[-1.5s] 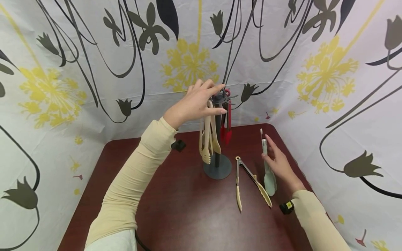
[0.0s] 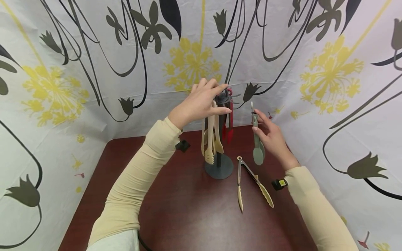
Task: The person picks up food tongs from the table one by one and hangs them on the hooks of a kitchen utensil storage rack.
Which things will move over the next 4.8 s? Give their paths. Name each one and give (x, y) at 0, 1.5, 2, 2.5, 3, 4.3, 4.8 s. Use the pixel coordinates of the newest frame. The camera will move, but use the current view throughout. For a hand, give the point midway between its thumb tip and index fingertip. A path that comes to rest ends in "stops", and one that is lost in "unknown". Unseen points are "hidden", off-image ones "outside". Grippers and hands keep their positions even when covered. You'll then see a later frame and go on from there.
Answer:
pale green tongs: (257, 138) (244, 128) (240, 127) (235, 127) stops
yellow and steel tongs: (249, 183) (249, 183) (249, 183) (249, 183) (249, 183) (249, 183) (238, 182)
right hand: (258, 120) (245, 110) (243, 111) (240, 110) (239, 111) (248, 161) (246, 167)

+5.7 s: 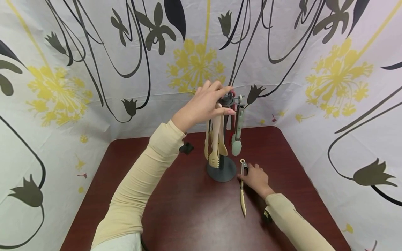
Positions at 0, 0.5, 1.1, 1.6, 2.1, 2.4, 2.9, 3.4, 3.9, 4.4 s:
yellow and steel tongs: (244, 186) (245, 185) (252, 168) (258, 146) (256, 137) (253, 136) (250, 136) (245, 136) (245, 137) hidden
right hand: (247, 171) (249, 167) (257, 147) (266, 128) (262, 120) (258, 119) (252, 119) (250, 120) (248, 121) unknown

